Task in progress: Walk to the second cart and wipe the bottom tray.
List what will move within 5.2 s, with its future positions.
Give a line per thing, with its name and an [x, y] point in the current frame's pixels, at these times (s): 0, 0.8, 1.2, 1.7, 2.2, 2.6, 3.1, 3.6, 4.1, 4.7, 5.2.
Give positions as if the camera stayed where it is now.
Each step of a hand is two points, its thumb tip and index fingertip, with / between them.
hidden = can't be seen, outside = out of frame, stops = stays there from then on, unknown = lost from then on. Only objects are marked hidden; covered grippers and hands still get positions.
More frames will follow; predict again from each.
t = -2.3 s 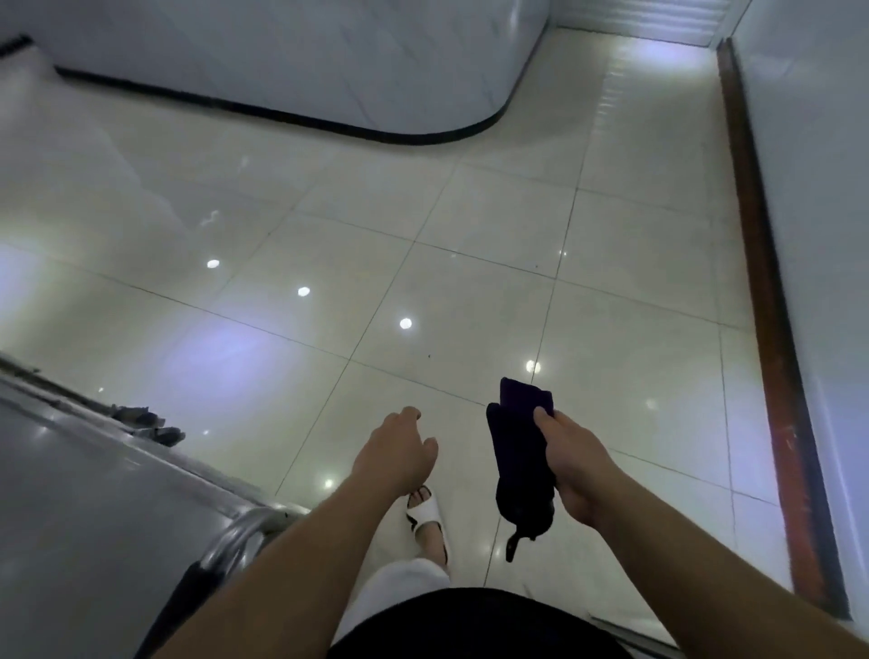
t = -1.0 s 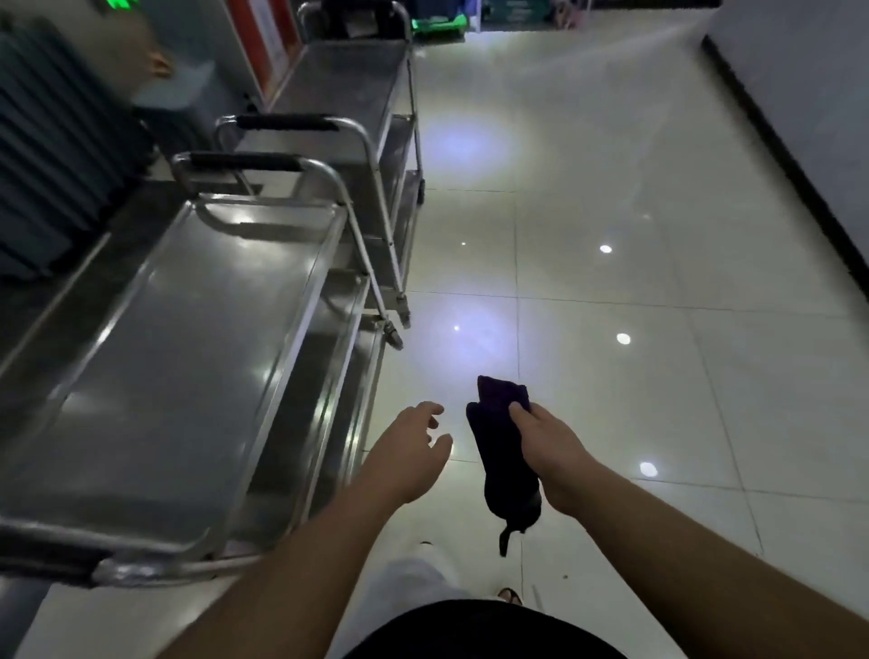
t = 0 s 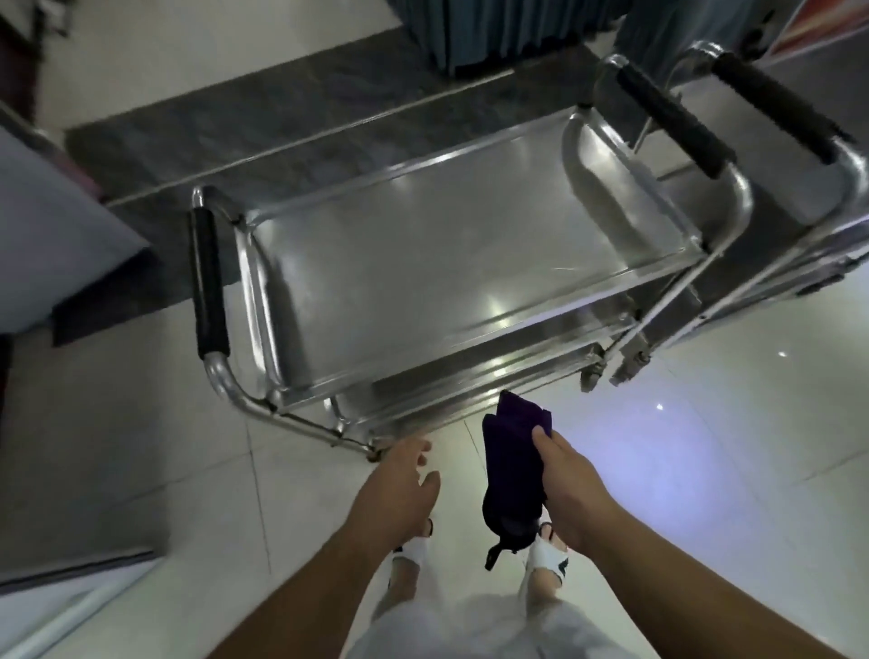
purple and gray cleaning cloth: [513, 469] [437, 464] [417, 435] [395, 414] [386, 426] [386, 376] [362, 385] [418, 381] [398, 421] [400, 421] [485, 376]
left hand: [435, 468]/[432, 441] [384, 487]/[379, 476] [375, 472]/[371, 464] [367, 451]/[359, 446] [361, 447]/[356, 438] stops
right hand: [538, 428]/[521, 431] [444, 442]/[437, 442] [417, 417]/[413, 423] [395, 409]/[392, 402] [373, 444]/[362, 434] [368, 387]/[368, 372] [354, 398]/[348, 389] [400, 387]/[399, 372] [388, 435]/[379, 421] [387, 435]/[380, 419] [470, 380]/[475, 362]

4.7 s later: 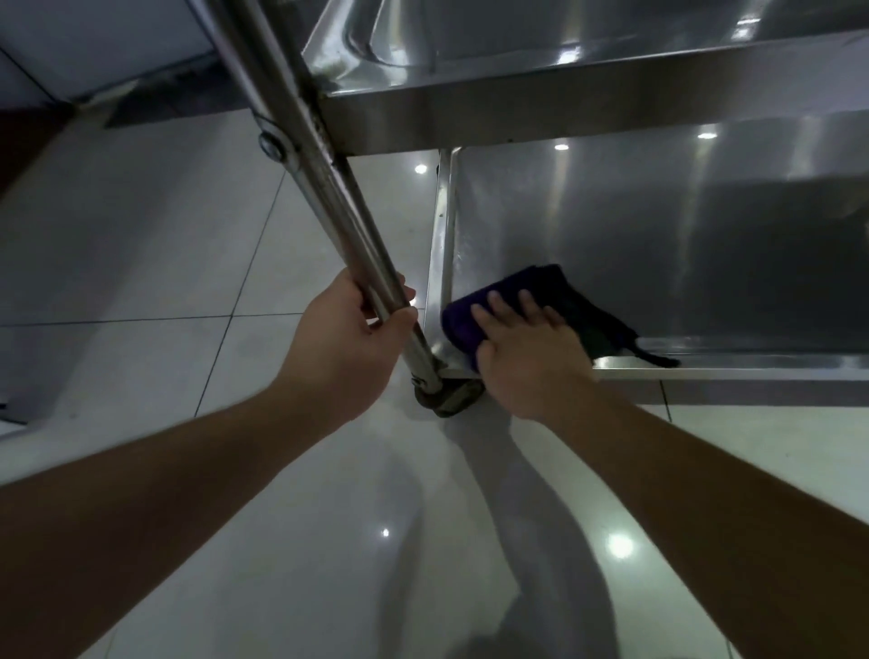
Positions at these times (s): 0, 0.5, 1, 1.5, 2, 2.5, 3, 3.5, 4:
purple and gray cleaning cloth: [534, 317] [826, 292] [728, 247] [577, 278] [745, 301] [744, 299] [752, 297] outside [817, 326]
left hand: [407, 307]/[398, 282] [408, 311]/[406, 289] [406, 306]/[405, 284] [410, 303]/[394, 284] [423, 321]/[403, 324] [585, 402]/[577, 369] [692, 368]/[653, 281] [669, 363]/[669, 283] [652, 358]/[662, 284]
right hand: [486, 338]/[481, 297] [774, 283]/[781, 257] [666, 237]/[664, 225] [543, 294]/[521, 263] [706, 314]/[677, 280] [702, 317]/[682, 279] [714, 318]/[694, 278] outside [778, 357]/[759, 317]

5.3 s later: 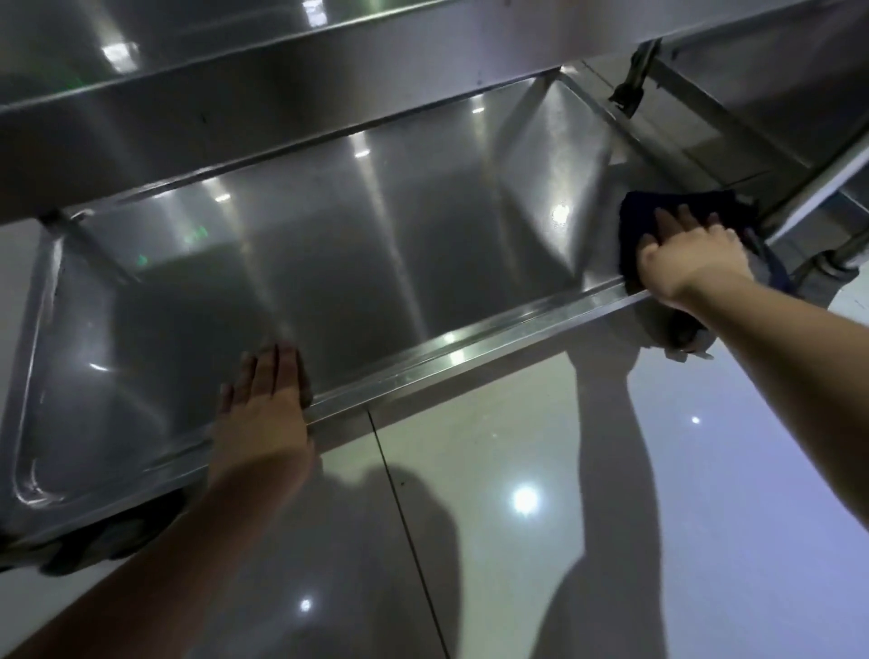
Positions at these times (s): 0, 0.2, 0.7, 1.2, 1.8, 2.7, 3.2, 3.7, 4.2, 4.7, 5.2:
purple and gray cleaning cloth: [690, 245] [571, 262] [661, 203] [350, 246] [538, 215] [654, 215] [478, 323] [479, 446] hidden hidden hidden
left hand: [303, 429]/[280, 343] [302, 437]/[282, 346] [293, 443]/[278, 353] [292, 413]/[280, 347] [292, 436]/[281, 360] [299, 433]/[276, 343] [301, 430]/[278, 339] [306, 459]/[295, 352] unknown
right hand: [645, 238]/[662, 212] [533, 274]/[533, 236] [627, 188]/[640, 167] [311, 278]/[303, 248] [486, 212]/[502, 188] [605, 204]/[627, 187] [461, 394]/[440, 335] [466, 388]/[457, 396] unknown

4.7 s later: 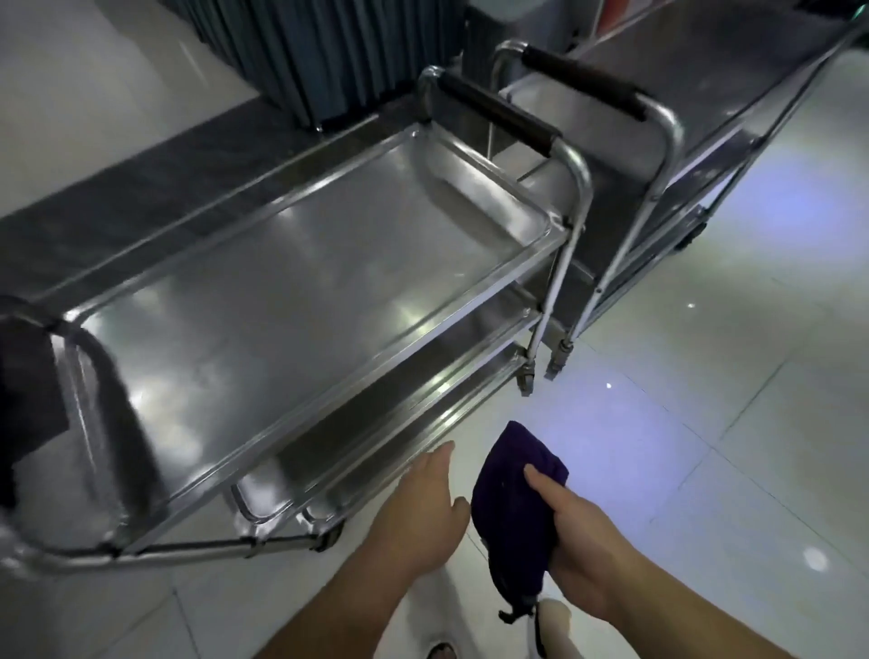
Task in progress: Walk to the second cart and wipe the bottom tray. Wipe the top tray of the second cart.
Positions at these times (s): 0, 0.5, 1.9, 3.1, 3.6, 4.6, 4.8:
purple and gray cleaning cloth: [516, 510] outside outside [640, 73] [662, 153] [547, 85] [619, 127]
left hand: [460, 491]/[451, 434] [519, 562]/[522, 469] [748, 112]/[729, 97] [602, 40]/[576, 33] [593, 50]/[566, 54] [587, 62]/[563, 48] [588, 58]/[562, 50]
right hand: [522, 470]/[510, 482] [742, 630]/[676, 622] outside [648, 75]/[626, 73] [678, 175]/[647, 175] [544, 102]/[522, 98] [643, 142]/[610, 147]

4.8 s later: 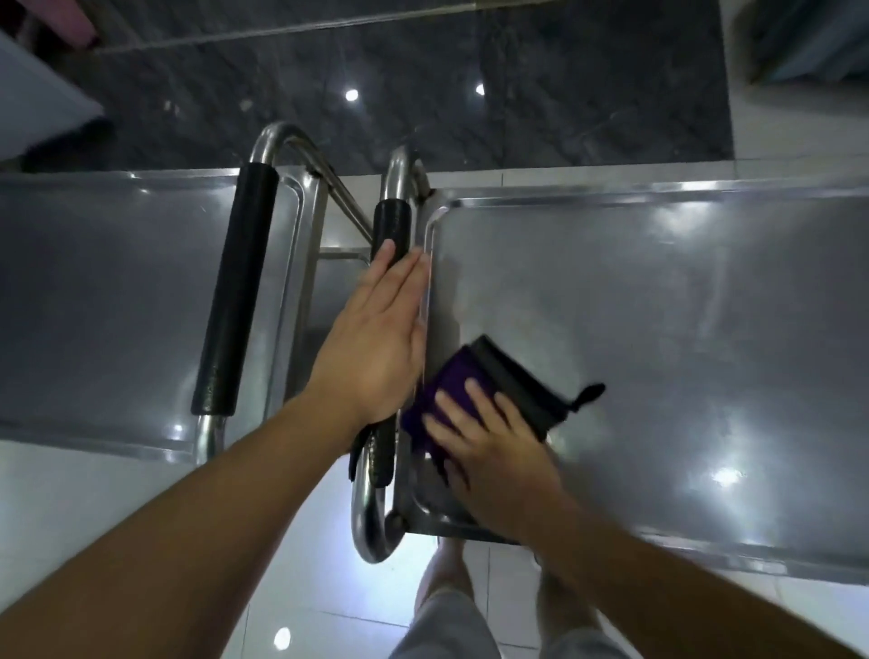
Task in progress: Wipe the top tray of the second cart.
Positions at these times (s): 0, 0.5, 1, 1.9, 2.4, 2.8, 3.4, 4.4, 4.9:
purple and gray cleaning cloth: [482, 401] [672, 486] [545, 267] [761, 212] [654, 466] [708, 256] [585, 478] [551, 493] [791, 440]
left hand: [417, 311]/[417, 254] [419, 317]/[418, 254] [436, 330]/[420, 252] [431, 336]/[422, 259] [427, 334]/[423, 260] [435, 335]/[425, 258] [433, 333]/[425, 261] [425, 342]/[424, 269] [425, 352]/[427, 269]
right hand: [449, 464]/[432, 418] [619, 516]/[625, 464] [498, 300]/[494, 261] [701, 212]/[723, 176] [613, 532]/[597, 474] [646, 253]/[670, 215] [545, 541]/[531, 482] [512, 546]/[500, 491] [727, 465]/[725, 410]

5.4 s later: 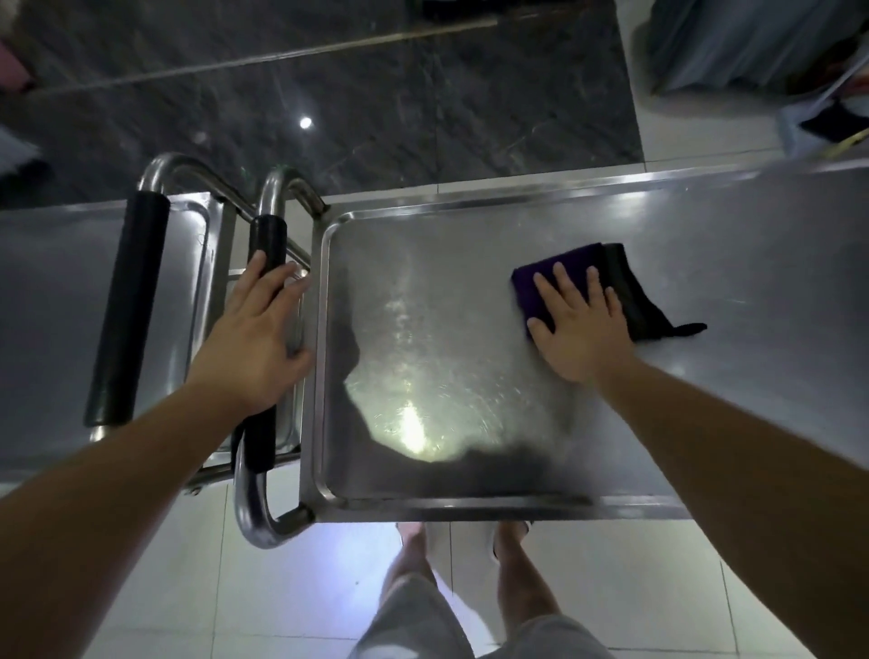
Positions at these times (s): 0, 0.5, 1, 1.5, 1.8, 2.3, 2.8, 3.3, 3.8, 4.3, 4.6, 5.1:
purple and gray cleaning cloth: [581, 292] [609, 469] [611, 473] [616, 465] [612, 466] [801, 454] [671, 449] outside outside [738, 192] [632, 200] [712, 456]
left hand: [310, 348]/[298, 273] [309, 341]/[292, 267] [387, 378]/[374, 310] [560, 397]/[546, 338] [585, 365]/[572, 310] [587, 352]/[563, 302] [586, 354]/[564, 304] [580, 355]/[565, 303] [593, 351]/[567, 302] stops
right hand: [534, 318]/[543, 277] [565, 512]/[561, 447] [559, 505]/[558, 444] [573, 518]/[567, 457] [575, 514]/[565, 457] [747, 472]/[756, 418] [634, 488]/[631, 430] outside outside [685, 191]/[704, 153] [590, 229]/[585, 187] [675, 512]/[652, 450]

